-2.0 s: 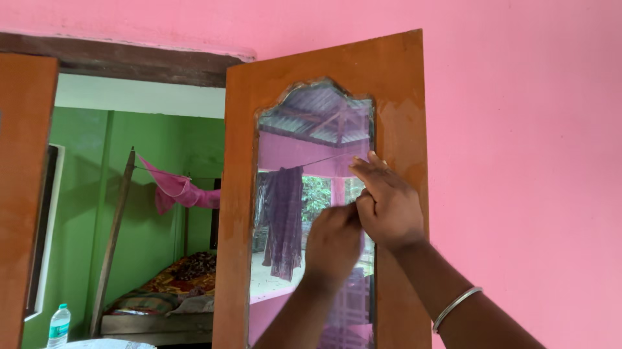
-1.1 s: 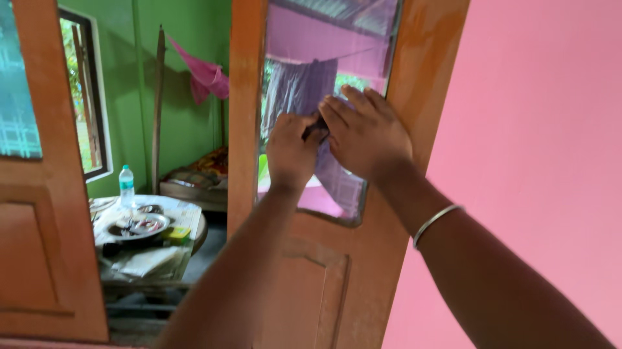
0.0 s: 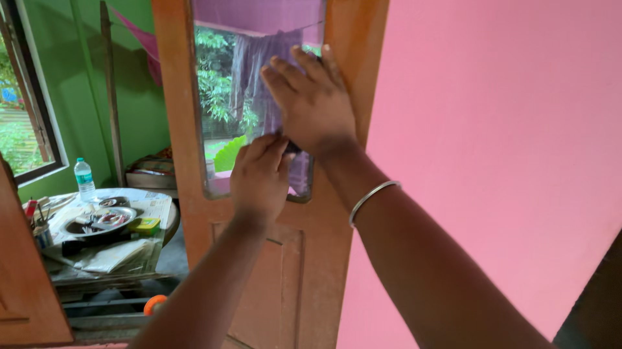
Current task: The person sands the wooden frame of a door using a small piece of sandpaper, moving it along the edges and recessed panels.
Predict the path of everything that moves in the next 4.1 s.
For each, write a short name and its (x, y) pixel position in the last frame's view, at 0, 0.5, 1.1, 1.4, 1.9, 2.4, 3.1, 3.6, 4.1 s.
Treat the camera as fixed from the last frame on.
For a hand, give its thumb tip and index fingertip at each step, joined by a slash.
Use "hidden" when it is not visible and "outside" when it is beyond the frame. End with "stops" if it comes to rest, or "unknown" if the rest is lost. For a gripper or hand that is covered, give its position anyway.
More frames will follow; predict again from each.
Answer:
dark crumpled cloth rag: (291, 146) (237, 69) (293, 170) (255, 148) (217, 108) (219, 106) (296, 199) (248, 190) (282, 197)
left hand: (287, 157)/(286, 138) (236, 80)/(226, 68) (290, 167)/(285, 157) (254, 158)/(246, 146) (215, 117)/(207, 108) (210, 112)/(212, 94) (277, 208)/(286, 191) (244, 206)/(248, 190) (265, 206)/(273, 190)
right hand: (284, 90)/(269, 69) (278, 99)/(265, 65) (275, 97)/(270, 59) (286, 101)/(278, 64) (292, 100)/(284, 71) (293, 106)/(284, 78) (288, 105)/(279, 79) stops

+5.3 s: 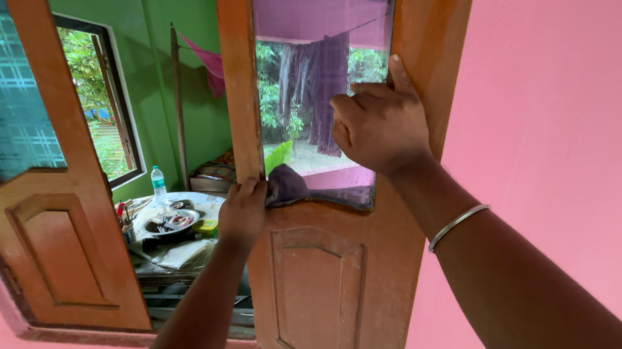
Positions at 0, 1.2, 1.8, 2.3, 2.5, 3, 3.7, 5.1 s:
dark crumpled cloth rag: (271, 192) (286, 205) (240, 127) (236, 51) (234, 75) (233, 56) (234, 68) (238, 82)
left hand: (260, 199)/(264, 186) (280, 211)/(276, 203) (234, 116)/(237, 116) (266, 132)/(220, 108) (269, 137)/(249, 121) (268, 136)/(244, 123) (224, 108)/(227, 106) (227, 112)/(232, 111)
right hand: (345, 110)/(345, 110) (349, 118)/(354, 125) (237, 144)/(235, 91) (251, 61)/(244, 43) (255, 89)/(249, 75) (251, 65)/(244, 56) (253, 76)/(245, 60) (256, 96)/(245, 76)

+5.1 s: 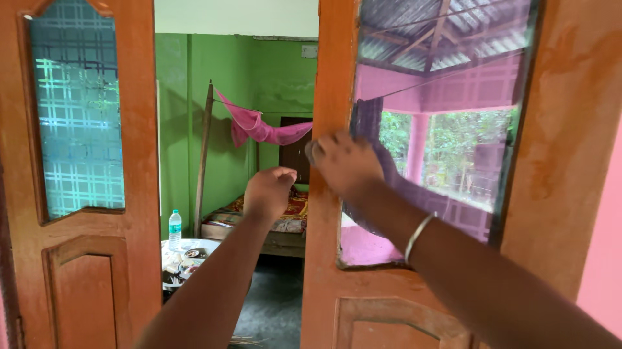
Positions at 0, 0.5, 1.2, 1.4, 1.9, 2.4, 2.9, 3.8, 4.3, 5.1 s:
dark crumpled cloth rag: (313, 151) (335, 116) (325, 152) (320, 158) (298, 197) (295, 205) (305, 216) (307, 215) (305, 247) (296, 228)
left hand: (293, 174)/(294, 174) (296, 174)/(299, 173) (295, 179)/(297, 178) (291, 180)/(293, 179) (284, 201)/(286, 201) (291, 218)/(291, 189) (303, 223)/(299, 212) (302, 221)/(299, 213) (301, 256)/(298, 245) (288, 230)/(284, 217)
right hand: (327, 163)/(319, 146) (352, 124)/(354, 118) (331, 157)/(337, 150) (329, 174)/(326, 161) (312, 203)/(311, 197) (308, 208)/(304, 191) (319, 230)/(313, 210) (325, 228)/(316, 207) (325, 273)/(314, 241) (308, 236)/(309, 231)

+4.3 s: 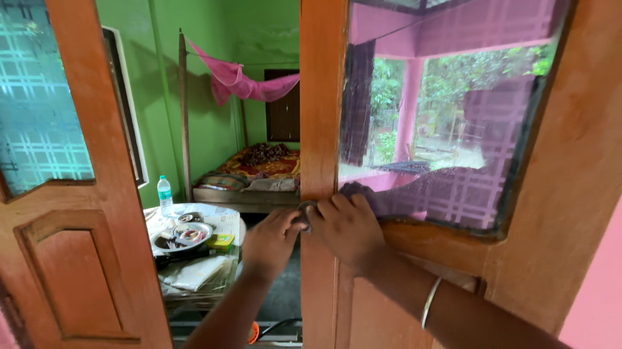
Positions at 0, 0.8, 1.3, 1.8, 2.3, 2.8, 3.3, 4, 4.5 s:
dark crumpled cloth rag: (305, 214) (294, 196) (174, 281) outside outside outside outside outside outside
left hand: (302, 223)/(297, 213) (285, 199)/(279, 185) (170, 288)/(145, 253) outside outside unknown
right hand: (329, 239)/(314, 208) (308, 203)/(308, 197) (190, 258)/(179, 254) outside outside outside outside outside outside

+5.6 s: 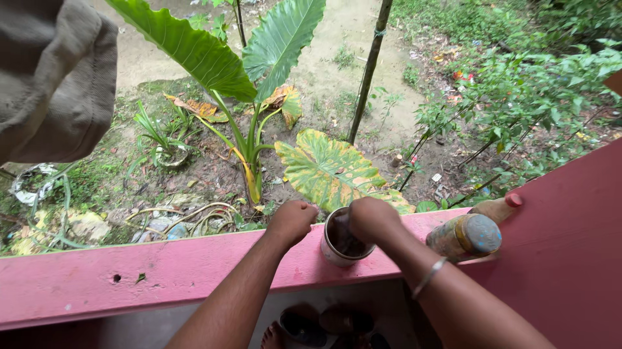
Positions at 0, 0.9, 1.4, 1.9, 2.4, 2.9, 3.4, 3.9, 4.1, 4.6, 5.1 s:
dark crumpled cloth rag: (343, 233) (333, 234) (332, 207) (335, 208) (333, 211) (333, 212) (328, 213) (323, 223) (331, 217) (318, 212) (317, 224)
left hand: (317, 211)/(314, 219) (317, 216)/(316, 217) (318, 227)/(319, 189) (317, 208)/(321, 199) (321, 205)/(327, 201) (323, 205)/(328, 208) (324, 203)/(323, 215) (322, 207)/(326, 209) (331, 204)/(339, 197) (315, 205)/(321, 198) (318, 206)/(323, 208)
right hand: (357, 223)/(360, 225) (348, 228)/(335, 228) (346, 193)/(343, 191) (352, 199)/(340, 195) (328, 204)/(322, 204) (323, 217)/(322, 204) (321, 213)/(322, 210) (325, 227)/(327, 199) (318, 224)/(318, 198) (311, 217)/(308, 215) (308, 231)/(310, 204)

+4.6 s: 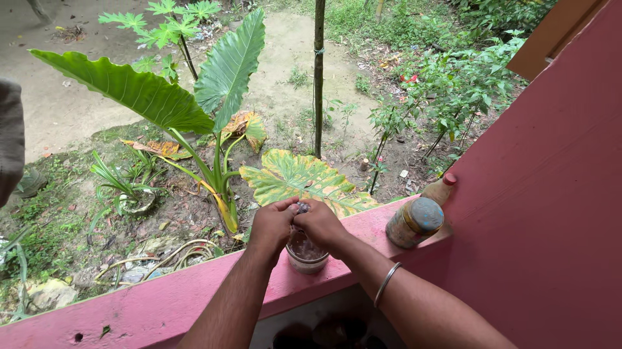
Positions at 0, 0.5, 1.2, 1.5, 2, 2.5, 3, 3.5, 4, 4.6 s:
dark crumpled cloth rag: (300, 212) (301, 224) (354, 183) (563, 191) hidden hidden hidden hidden hidden hidden
left hand: (297, 206)/(301, 199) (300, 206)/(305, 208) (331, 173)/(340, 176) (555, 128)/(532, 114) unknown
right hand: (294, 218)/(291, 217) (293, 232)/(292, 206) (358, 183)/(366, 167) (575, 217)/outside unknown

